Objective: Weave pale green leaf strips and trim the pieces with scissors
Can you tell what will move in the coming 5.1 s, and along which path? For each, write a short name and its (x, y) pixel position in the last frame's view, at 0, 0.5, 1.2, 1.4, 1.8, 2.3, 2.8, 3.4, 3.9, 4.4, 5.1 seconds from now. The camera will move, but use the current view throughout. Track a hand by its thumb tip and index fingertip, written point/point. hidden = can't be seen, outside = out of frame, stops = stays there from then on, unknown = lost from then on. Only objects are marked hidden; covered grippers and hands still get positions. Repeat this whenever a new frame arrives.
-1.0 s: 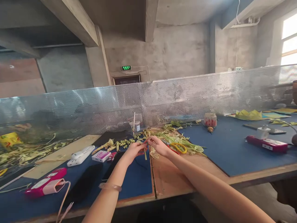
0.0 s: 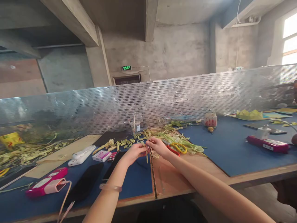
left hand: (149, 148)/(150, 148) (147, 145)/(146, 146) (148, 147)/(148, 146) (148, 147)/(148, 146) (147, 146)/(146, 145) (150, 147)/(149, 146) (149, 146)/(148, 147) (143, 139)/(146, 145) (149, 147)/(151, 150) stops
right hand: (148, 142)/(148, 146) (147, 141)/(148, 145) (146, 141)/(148, 145) (147, 141)/(148, 144) (149, 142)/(150, 145) (148, 145)/(150, 148) (149, 146)/(151, 149) (150, 144)/(151, 148) (150, 145)/(151, 149) (149, 146)/(151, 150) (150, 144)/(154, 147)

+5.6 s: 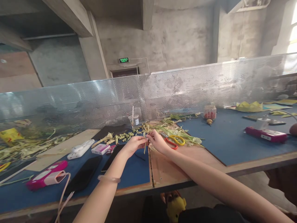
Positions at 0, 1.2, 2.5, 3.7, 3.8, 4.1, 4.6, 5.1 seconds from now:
pale green woven leaf strips: (146, 142) (144, 140) (146, 137) (146, 138) (145, 137) stops
left hand: (148, 140)/(149, 141) (144, 139)/(146, 138) (147, 136)/(147, 135) (147, 138)/(148, 137) (145, 136)/(147, 135) (142, 133)/(143, 133) (144, 134)/(146, 133) (146, 135)/(147, 134)

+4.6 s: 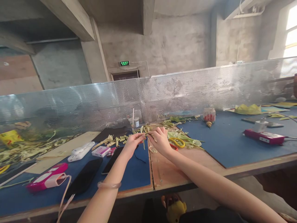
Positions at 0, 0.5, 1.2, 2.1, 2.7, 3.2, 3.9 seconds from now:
right hand: (149, 136)/(149, 134) (149, 137)/(148, 136) (147, 140)/(144, 142) (148, 142)/(147, 145) (150, 143)/(147, 147) (151, 143)/(147, 146) (160, 129)/(155, 134)

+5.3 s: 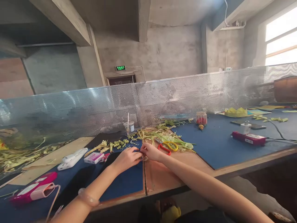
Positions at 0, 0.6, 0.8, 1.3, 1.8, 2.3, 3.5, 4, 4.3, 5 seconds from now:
pale green woven leaf strips: (143, 155) (140, 165) (141, 165) (141, 164) (143, 167) (144, 169) stops
left hand: (140, 160)/(143, 157) (138, 166)/(139, 167) (139, 167)/(139, 167) (140, 169)/(141, 169) (139, 168)/(140, 164) (139, 167)/(139, 159) (138, 167)/(142, 157) (138, 168)/(141, 157) (140, 166)/(138, 159) (140, 165)/(138, 159)
right hand: (142, 151)/(141, 153) (142, 162)/(141, 164) (143, 163)/(141, 165) (145, 166)/(144, 168) (143, 165)/(143, 169) (141, 164)/(141, 167) (143, 163)/(141, 164) (142, 163)/(141, 165) (140, 161)/(140, 164) (141, 160)/(142, 164)

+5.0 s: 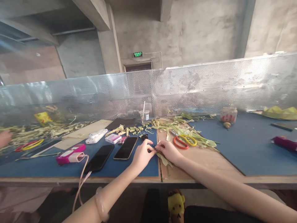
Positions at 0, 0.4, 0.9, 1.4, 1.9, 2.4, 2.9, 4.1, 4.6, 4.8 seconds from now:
left hand: (155, 151)/(153, 146) (155, 150)/(154, 149) (154, 151)/(156, 152) (155, 150)/(155, 152) (154, 150)/(154, 152) (154, 150)/(156, 151) (156, 150)/(157, 150) (155, 148)/(156, 152) (155, 148)/(155, 151) (154, 148)/(154, 150)

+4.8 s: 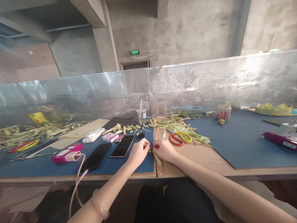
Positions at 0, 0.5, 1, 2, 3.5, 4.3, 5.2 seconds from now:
left hand: (150, 145)/(150, 147) (151, 148)/(155, 146) (150, 149)/(153, 149) (150, 149)/(153, 148) (148, 149)/(150, 153) (145, 150)/(145, 153) (146, 151)/(146, 150)
right hand: (155, 148)/(154, 151) (156, 148)/(154, 150) (156, 148)/(156, 151) (153, 147)/(154, 150) (157, 150)/(155, 152) stops

